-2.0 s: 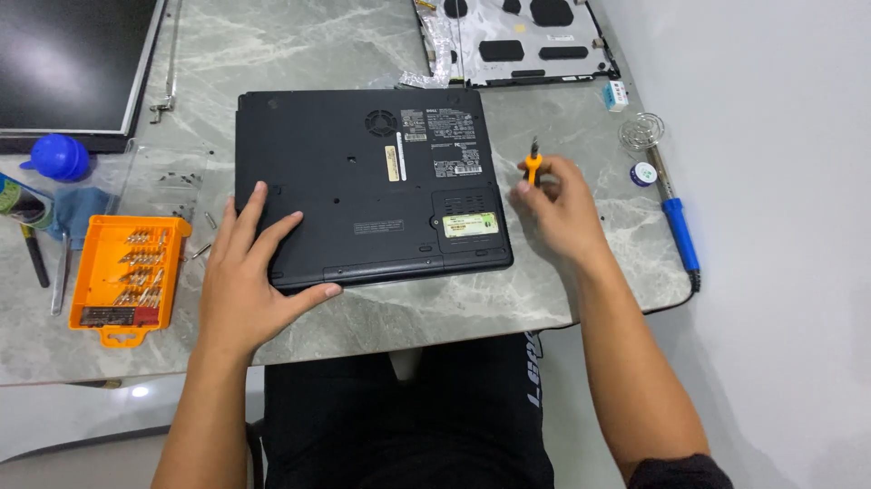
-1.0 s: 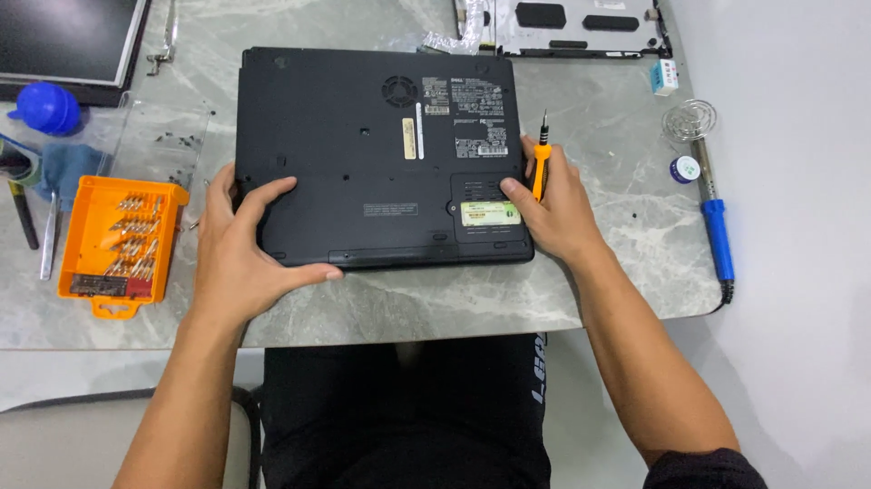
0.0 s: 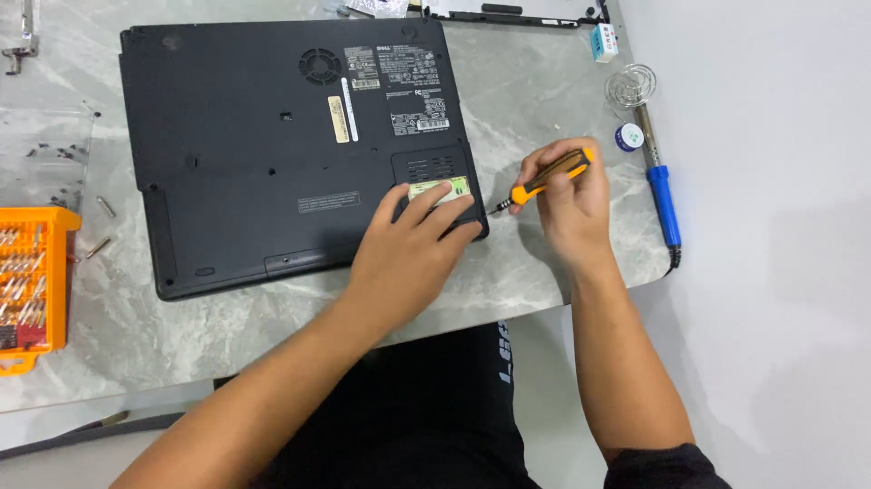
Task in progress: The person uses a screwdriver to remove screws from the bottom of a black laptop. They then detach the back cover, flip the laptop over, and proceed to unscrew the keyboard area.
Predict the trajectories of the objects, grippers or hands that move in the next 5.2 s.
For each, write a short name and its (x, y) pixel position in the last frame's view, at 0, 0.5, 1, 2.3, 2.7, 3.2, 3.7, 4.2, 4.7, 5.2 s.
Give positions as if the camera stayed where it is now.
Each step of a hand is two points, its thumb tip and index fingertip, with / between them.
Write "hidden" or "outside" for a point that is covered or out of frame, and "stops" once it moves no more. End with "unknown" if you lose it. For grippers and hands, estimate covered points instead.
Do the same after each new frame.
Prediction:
orange and black screwdriver: (542, 181) (519, 189) (509, 197) (508, 187) (501, 184) (421, 257) (522, 236) (503, 305) (512, 269) (493, 166)
long black laptop battery: (320, 269) (320, 269) (320, 269) (331, 264) (328, 265) (326, 264) (329, 265) (332, 264) (321, 269) (230, 225)
left hand: (459, 247)/(473, 229) (450, 242)/(459, 233) (450, 240)/(451, 243) (309, 290)/(283, 246) (292, 272)/(282, 260) (303, 290)/(287, 256) (310, 286)/(287, 263) (312, 280)/(296, 260) (311, 280)/(288, 252) (190, 276)/(202, 250)
right hand: (563, 175)/(550, 155) (508, 195)/(513, 156) (499, 202)/(504, 162) (497, 201)/(526, 139) (488, 196)/(504, 136) (418, 259)/(399, 229) (478, 223)/(478, 227) (483, 307)/(474, 298) (484, 264)/(476, 264) (459, 172)/(455, 179)

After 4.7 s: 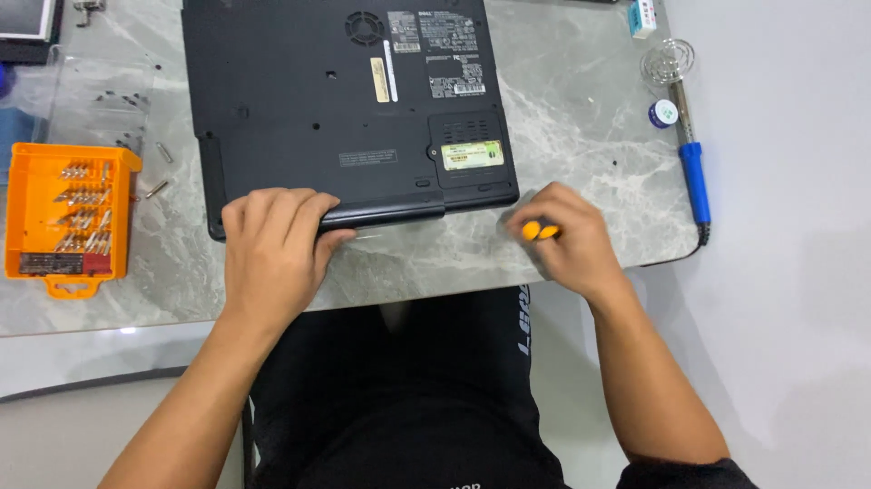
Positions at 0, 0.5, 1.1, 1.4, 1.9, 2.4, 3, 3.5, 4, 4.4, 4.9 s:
orange and black screwdriver: (540, 231) (530, 126) (133, 28) (106, 59) (109, 70) outside outside outside outside (460, 0) (520, 42)
long black laptop battery: (361, 217) (254, 164) (53, 250) outside outside outside outside outside outside outside outside
left hand: (351, 227)/(332, 198) (250, 204)/(258, 186) (180, 227)/(168, 183) (134, 230)/(145, 188) (137, 229)/(148, 184) (118, 161)/(92, 146) outside outside outside outside (315, 209)/(285, 79)
right hand: (513, 226)/(506, 224) (496, 131)/(492, 138) (124, 64)/(144, 59) (106, 95)/(140, 77) (105, 103)/(128, 94) outside outside outside outside outside (530, 26)/(532, 32)

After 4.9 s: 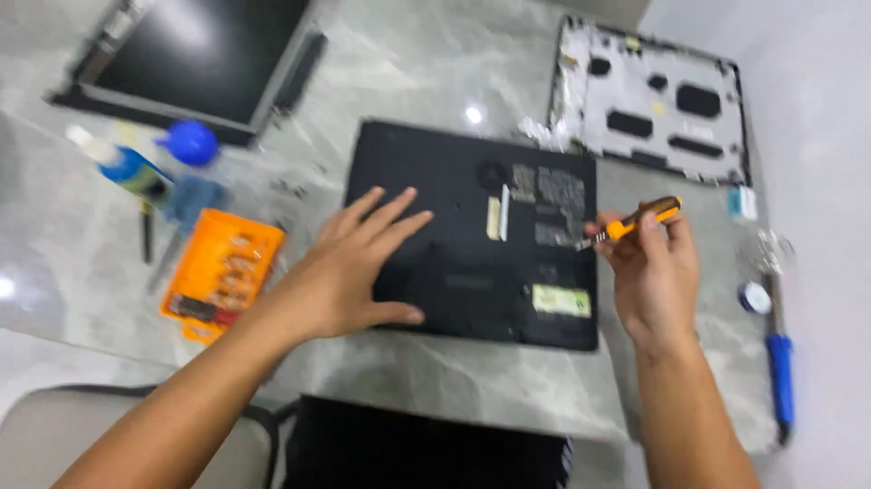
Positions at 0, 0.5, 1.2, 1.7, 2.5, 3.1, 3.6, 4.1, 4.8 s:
orange and black screwdriver: (631, 223) (619, 308) (624, 325) (596, 311) (645, 296) (651, 269) (617, 245) (614, 247) (628, 243)
left hand: (419, 322)/(429, 215) (407, 342)/(344, 234) (412, 353)/(359, 252) (410, 363)/(396, 296) (350, 346)/(328, 251) (325, 247)/(302, 196) (333, 206)/(340, 186) (353, 238)/(348, 184) (345, 237)/(333, 184)
right hand: (645, 215)/(644, 216) (634, 303)/(620, 281) (639, 320)/(626, 306) (591, 315)/(596, 296) (652, 287)/(638, 277) (656, 257)/(643, 267) (620, 232)/(613, 256) (615, 234)/(612, 253) (629, 232)/(603, 216)

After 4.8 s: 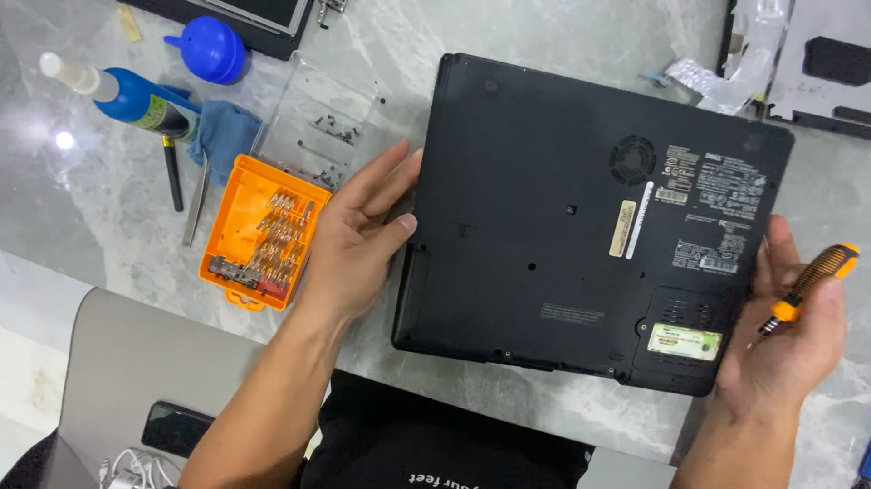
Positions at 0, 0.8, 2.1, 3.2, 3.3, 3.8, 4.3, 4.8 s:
black laptop base: (585, 231) (609, 230) (548, 231) (568, 262) (571, 269) (576, 282) (575, 287) (551, 269)
orange and black screwdriver: (806, 288) outside outside outside outside outside outside outside
left hand: (413, 222)/(403, 149) (407, 230)/(374, 135) (406, 211)/(392, 148) (432, 220)/(426, 161) (443, 231)/(417, 162) (458, 266)/(461, 189) (455, 273)/(458, 206) (494, 243)/(488, 172)
right hand: (824, 284)/(772, 230) outside/(822, 295) outside/(818, 299) outside/(830, 318) outside/(829, 335) (861, 319)/(828, 322) (858, 311)/(822, 319) (826, 240)/(791, 257)

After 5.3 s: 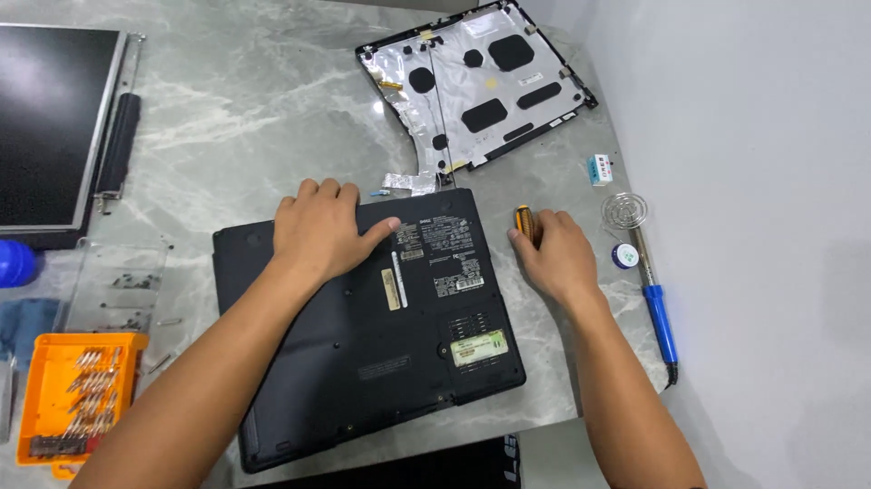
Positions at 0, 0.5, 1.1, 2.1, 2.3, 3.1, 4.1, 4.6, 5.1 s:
black laptop base: (365, 319) (366, 317) (359, 297) (356, 289) (355, 290) (362, 294) (365, 296) (355, 298) (347, 299)
silver-lined laptop lid cover: (479, 84) (479, 84) (479, 84) (479, 84) (479, 84) (479, 84) (479, 84) (489, 86) (499, 75)
left hand: (392, 224)/(349, 205) (402, 213)/(350, 208) (396, 194)/(343, 190) (398, 188)/(339, 178) (398, 187)/(338, 175) (398, 193)/(350, 190) (385, 191)/(350, 191) (380, 185)/(339, 193) (363, 185)/(325, 195)
right hand: (512, 231)/(533, 236) (512, 198)/(522, 182) (486, 172)/(482, 161) (475, 126)/(463, 95) (479, 120)/(465, 92) (468, 170)/(465, 169) (474, 189)/(472, 172) (473, 169)/(489, 162) (493, 155)/(504, 151)

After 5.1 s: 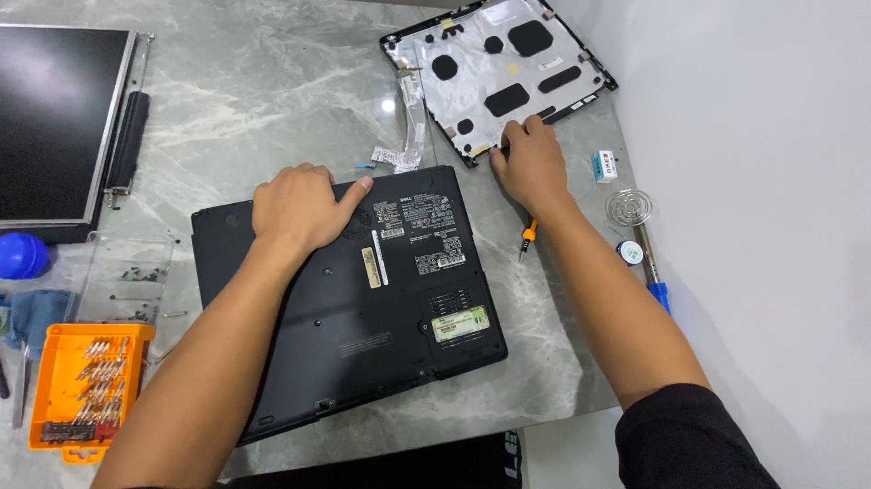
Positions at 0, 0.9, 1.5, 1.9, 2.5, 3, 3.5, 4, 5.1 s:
black laptop base: (348, 293) (344, 290) (352, 287) (355, 288) (356, 290) (372, 261) (373, 257) (355, 257) (347, 243)
silver-lined laptop lid cover: (501, 71) (505, 60) (491, 71) (473, 87) (473, 87) (473, 87) (473, 87) (469, 87) (448, 78)
left hand: (364, 181)/(327, 190) (355, 180)/(319, 191) (373, 171)/(332, 178) (375, 175)/(337, 182) (373, 176)/(339, 179) (247, 239)/(154, 190) (278, 261)/(260, 242) (253, 279)/(235, 242) (260, 297)/(203, 246)
right hand: (495, 151)/(507, 147) (489, 136)/(502, 131) (466, 144)/(475, 143) (469, 159)/(453, 144) (457, 165)/(466, 166) (479, 151)/(485, 151) (496, 137)/(497, 132) (556, 104)/(570, 111) (498, 18)/(518, 63)

